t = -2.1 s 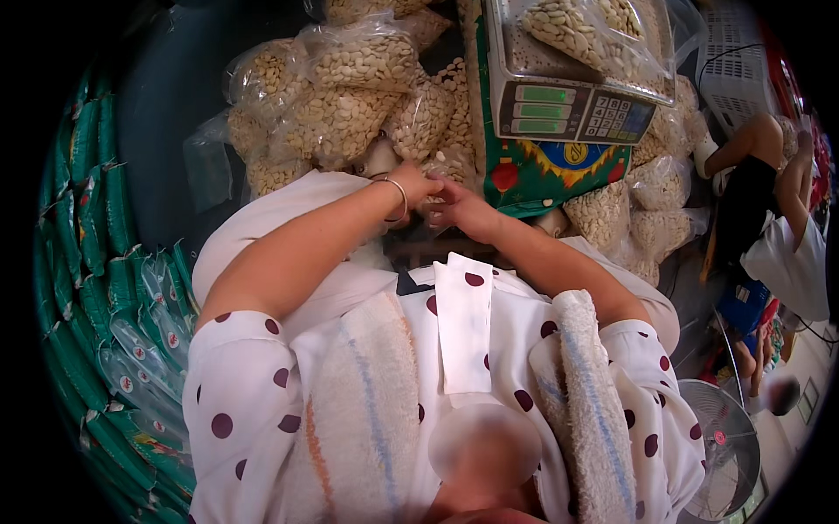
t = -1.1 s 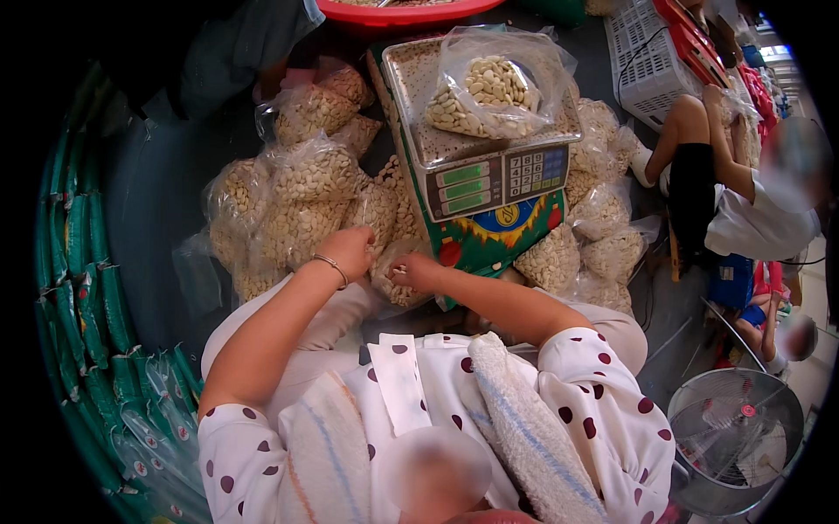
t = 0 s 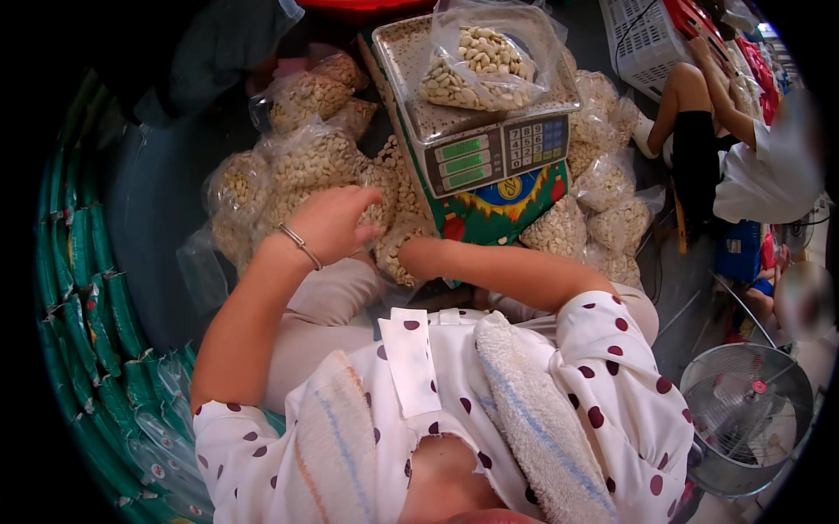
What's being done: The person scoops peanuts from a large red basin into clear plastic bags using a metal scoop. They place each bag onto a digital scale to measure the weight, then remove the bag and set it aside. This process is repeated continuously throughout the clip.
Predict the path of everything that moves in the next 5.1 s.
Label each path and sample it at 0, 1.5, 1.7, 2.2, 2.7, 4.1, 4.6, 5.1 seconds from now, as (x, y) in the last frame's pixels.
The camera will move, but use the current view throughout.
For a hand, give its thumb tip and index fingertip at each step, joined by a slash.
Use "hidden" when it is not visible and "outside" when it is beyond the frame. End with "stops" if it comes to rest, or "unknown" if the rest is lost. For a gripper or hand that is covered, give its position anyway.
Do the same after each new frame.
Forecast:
clear plastic bag of peanuts: (478, 72) (478, 72) (478, 72) (478, 72) (478, 72) (610, 72) hidden hidden
clear plastic bag of peanuts: (315, 157) (315, 157) (315, 157) (315, 157) (315, 157) (315, 157) (315, 157) (297, 185)
left hand: (370, 231)/(376, 202) (402, 217)/(410, 180) (405, 213)/(416, 178) (409, 182)/(416, 144) (434, 145)/(441, 106) (287, 102)/(282, 82) (275, 149)/(240, 140) (268, 164)/(267, 171)
right hand: (415, 270)/(415, 270) (519, 57)/(507, 38) (513, 27)/(506, 8) (561, 82)/(545, 72) (435, 258)/(435, 244) (631, 40)/(630, 38) (560, 22)/(554, 9) (333, 181)/(306, 169)

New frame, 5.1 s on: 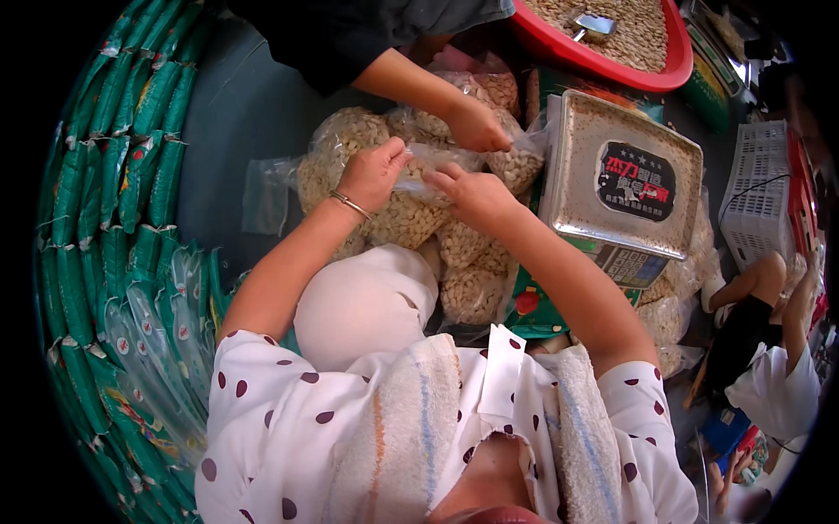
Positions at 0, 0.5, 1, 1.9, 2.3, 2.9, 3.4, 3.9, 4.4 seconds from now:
clear plastic bag of peanuts: (417, 186) (491, 194) (655, 201) (669, 211) (660, 203) stops
left hand: (405, 155)/(400, 159) (380, 88)/(384, 110) (640, 153)/(623, 162) (664, 162)/(686, 134) (615, 204)/(639, 160) (552, 206)/(577, 171) (547, 224)/(581, 194) (528, 230)/(568, 201) (515, 233)/(557, 205)
right hand: (455, 204)/(436, 178) (621, 195)/(614, 195) (706, 223)/(711, 217) (706, 226)/(696, 200) (682, 173)/(674, 164) (630, 176)/(655, 162) (668, 154)/(675, 151) (668, 245)/(647, 240) (482, 313)/(481, 301)

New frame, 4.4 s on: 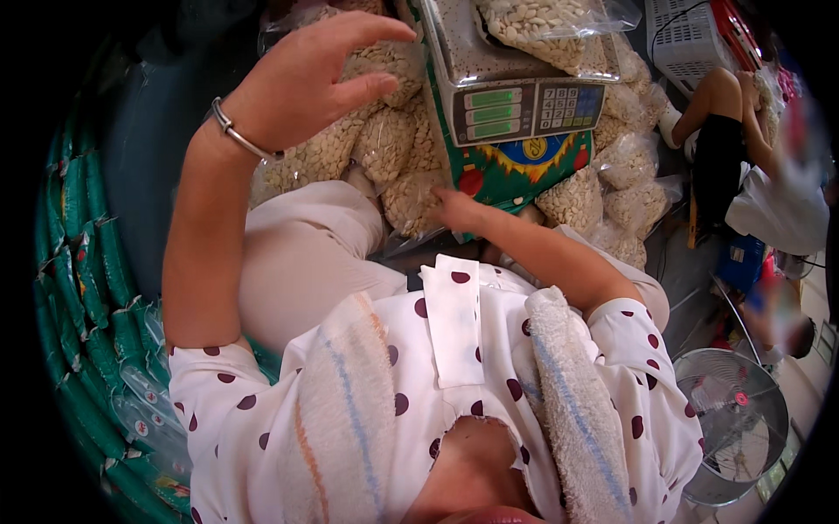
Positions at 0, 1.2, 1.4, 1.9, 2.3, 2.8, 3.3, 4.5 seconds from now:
clear plastic bag of peanuts: (544, 26) (544, 26) (544, 26) (544, 26) (544, 26) (544, 26) (544, 26) (658, 14)
left hand: (378, 82)/(408, 35) (370, 88)/(403, 36) (376, 88)/(410, 37) (389, 77)/(422, 32) (410, 75)/(439, 33) unknown
right hand: (432, 216)/(427, 206) (492, 167)/(487, 163) (444, 211)/(437, 197) (672, 12)/(672, 2) (535, 5)/outside (530, 130)/(524, 122) outside (674, 7)/(676, 8)

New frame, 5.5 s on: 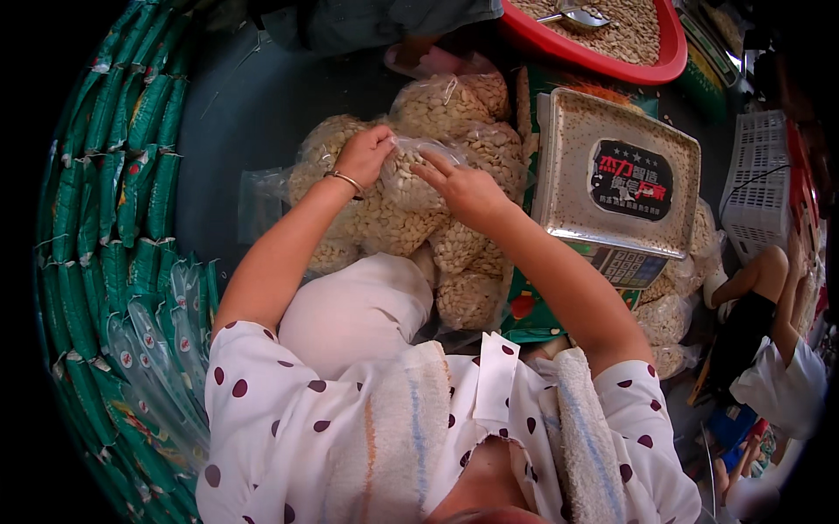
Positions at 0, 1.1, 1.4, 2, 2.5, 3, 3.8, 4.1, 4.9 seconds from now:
clear plastic bag of peanuts: (409, 183) (674, 202) (670, 208) (648, 223) (621, 195) (628, 203) stops
left hand: (394, 140)/(390, 149) (611, 125)/(607, 147) (621, 155)/(615, 165) (509, 254)/(508, 242) (487, 305)/(472, 268) (456, 305)/(449, 299) (459, 282)/(452, 278) (455, 282)/(453, 280) (453, 290)/(449, 282)
right hand: (456, 189)/(434, 164) (724, 223)/(727, 218) (716, 240)/(711, 216) (670, 219)/(669, 208) (637, 196)/(641, 173) (662, 168)/(663, 164) (466, 295)/(467, 286) (604, 275)/(592, 260) (642, 189)/(644, 156)

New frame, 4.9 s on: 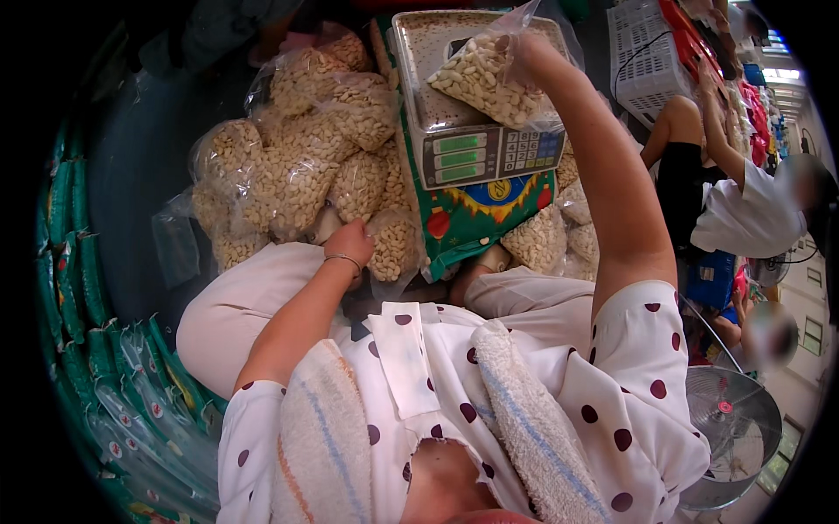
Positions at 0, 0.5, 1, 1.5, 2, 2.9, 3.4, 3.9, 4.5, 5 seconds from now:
clear plastic bag of peanuts: (489, 79) (489, 79) (495, 77) (624, 88) (591, 104) hidden hidden hidden hidden hidden
clear plastic bag of peanuts: hidden hidden hidden hidden (348, 96) (301, 123) (356, 24) (512, 47) (511, 48) (497, 55)
left hand: (368, 238)/(363, 234) (374, 228)/(365, 220) (384, 212)/(374, 206) (381, 151)/(376, 132) (311, 135)/(304, 118) (281, 106)/(274, 107) outside/(275, 18) (459, 32)/(442, 42) (362, 45)/(353, 50) (312, 152)/(311, 133)
right hand: (508, 72)/(500, 45) (588, 35)/(622, 32) (520, 52)/(537, 49) (666, 72)/(664, 72) (620, 101)/(622, 105) (339, 119)/(329, 118) (481, 15)/(487, 5) (581, 73)/(574, 58) (555, 21)/(552, 22) (492, 59)/(490, 49)

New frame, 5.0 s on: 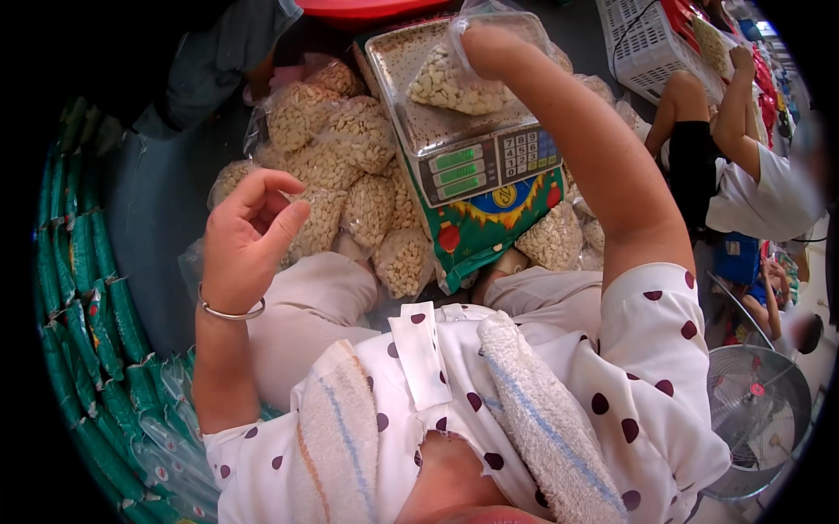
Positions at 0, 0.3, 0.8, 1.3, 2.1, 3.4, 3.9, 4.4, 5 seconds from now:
clear plastic bag of peanuts: (456, 76) (456, 76) (456, 76) (456, 76) (456, 76) (604, 47) hidden hidden hidden
clear plastic bag of peanuts: (299, 114) (299, 114) (299, 114) (299, 114) (299, 114) (299, 114) (299, 114) (299, 117) (257, 136)
left hand: (300, 211)/(297, 193) (302, 207)/(299, 189) (311, 196)/(306, 181) (310, 191)/(304, 179) (317, 189)/(314, 175) (288, 126)/(284, 111) (274, 114)/(246, 94) (270, 134)/(267, 137) (235, 77)/(227, 104)
right hand: (474, 67)/(471, 57) (477, 43)/(471, 37) (448, 220)/(439, 214) (412, 259)/(405, 254) (664, 4)/outside (649, 31)/(654, 36) (587, 27)/(587, 12) (334, 141)/(324, 124) (286, 113)/(287, 99)

